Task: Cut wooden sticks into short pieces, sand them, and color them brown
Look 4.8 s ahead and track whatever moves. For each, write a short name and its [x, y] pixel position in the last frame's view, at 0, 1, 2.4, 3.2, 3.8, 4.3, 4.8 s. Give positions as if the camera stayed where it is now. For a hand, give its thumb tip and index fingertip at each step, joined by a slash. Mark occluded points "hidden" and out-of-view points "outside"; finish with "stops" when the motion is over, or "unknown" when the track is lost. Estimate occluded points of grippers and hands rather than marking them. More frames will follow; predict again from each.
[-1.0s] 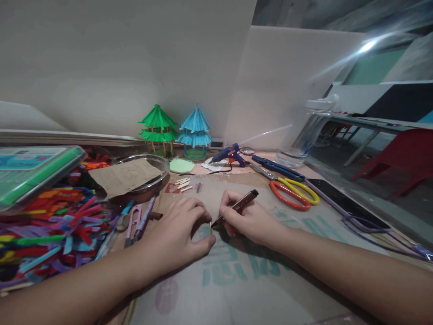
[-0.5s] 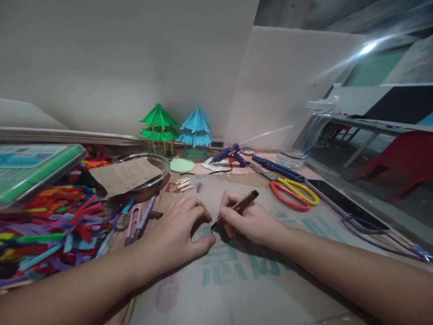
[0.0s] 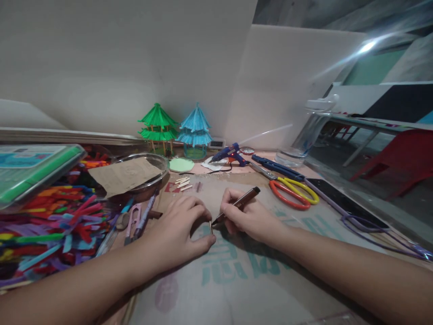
left hand: [209, 236]/[208, 225] [208, 235]/[207, 224] [206, 236]/[205, 224] [206, 235]/[204, 225] [204, 221]/[210, 226] [203, 222]/[210, 226] [200, 220]/[210, 225]
right hand: [219, 209]/[224, 214] [218, 203]/[224, 209] [216, 206]/[223, 213] [214, 208]/[222, 214] [216, 207]/[222, 213] [215, 211]/[223, 215] [213, 217]/[221, 218]

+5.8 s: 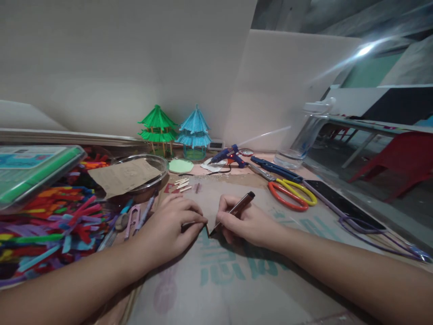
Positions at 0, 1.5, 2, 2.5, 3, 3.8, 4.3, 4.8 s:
left hand: [200, 222]/[208, 227] [204, 236]/[203, 224] [204, 236]/[203, 224] [205, 236]/[202, 226] [205, 221]/[201, 227] [204, 222]/[200, 226] [202, 222]/[201, 225] [200, 235]/[201, 227]

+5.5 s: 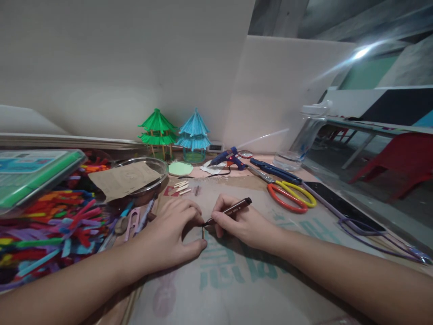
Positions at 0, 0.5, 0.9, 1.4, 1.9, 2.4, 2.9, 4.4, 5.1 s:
left hand: [199, 240]/[201, 230] [200, 239]/[201, 229] [200, 239]/[200, 230] [198, 239]/[198, 231] [201, 239]/[198, 232] [202, 239]/[198, 231] [201, 239]/[199, 231] [199, 225]/[202, 233] [201, 227]/[202, 233]

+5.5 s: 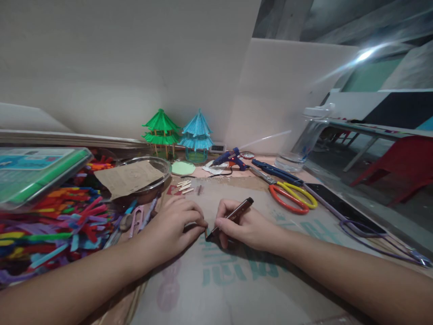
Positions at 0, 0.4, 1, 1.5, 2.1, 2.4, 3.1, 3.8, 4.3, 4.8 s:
brown marker pen: [231, 217] [232, 215] [231, 211] stops
left hand: [204, 224]/[204, 231] [203, 225]/[203, 232] [200, 223]/[201, 230] [204, 238]/[202, 227] [205, 238]/[200, 229] [205, 239]/[200, 229] [203, 238]/[199, 229] stops
right hand: [210, 222]/[220, 224] [210, 221]/[220, 222] [209, 216]/[219, 220] [211, 213]/[220, 217] [212, 212]/[218, 217] [210, 214]/[218, 218] [210, 212]/[218, 217] [213, 210]/[219, 215] [212, 211]/[219, 216] [208, 214]/[217, 218]

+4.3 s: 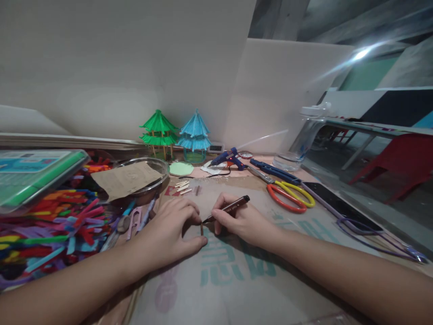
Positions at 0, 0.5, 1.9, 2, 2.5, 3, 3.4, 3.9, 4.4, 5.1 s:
brown marker pen: [227, 209] [226, 211] [226, 214] [226, 216] [227, 216] [238, 194] [242, 195] [237, 198] [240, 196] [232, 208]
short pale wooden stick: hidden hidden hidden hidden hidden hidden hidden hidden [203, 221] [208, 229]
left hand: [200, 237]/[198, 228] [200, 237]/[197, 228] [197, 225]/[200, 231] [198, 226]/[201, 231] [197, 226]/[200, 231] [200, 236]/[201, 232] [202, 189]/[200, 185] [181, 194]/[195, 192] [201, 224]/[203, 218] [202, 241]/[211, 245]
right hand: [209, 212]/[216, 217] [206, 215]/[215, 219] [204, 222]/[215, 223] [204, 223]/[216, 223] [205, 222]/[215, 223] [221, 187]/[229, 197] [226, 189]/[230, 199] [221, 195]/[226, 204] [222, 192]/[228, 200] [214, 209]/[222, 214]

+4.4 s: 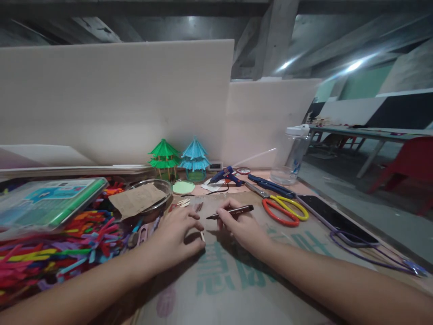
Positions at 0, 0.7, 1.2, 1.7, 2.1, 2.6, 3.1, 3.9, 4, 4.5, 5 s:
brown marker pen: [231, 212] [225, 223] [226, 226] [226, 224] [225, 223] [225, 230] stops
short pale wooden stick: [202, 236] [206, 243] [207, 243] [207, 243] [207, 247] stops
left hand: [201, 239]/[202, 233] [201, 254]/[209, 258] [203, 255]/[212, 258] [201, 255]/[210, 254] [204, 254]/[205, 243] [203, 253]/[204, 244] [196, 248]/[207, 245] stops
right hand: [216, 209]/[221, 216] [210, 225]/[217, 229] [211, 229]/[217, 234] [211, 226]/[217, 232] [210, 227]/[216, 232] [208, 236]/[215, 239] [208, 233]/[215, 236] [206, 237]/[214, 238] [207, 233]/[214, 235] [206, 239]/[215, 240] [208, 237]/[216, 238]

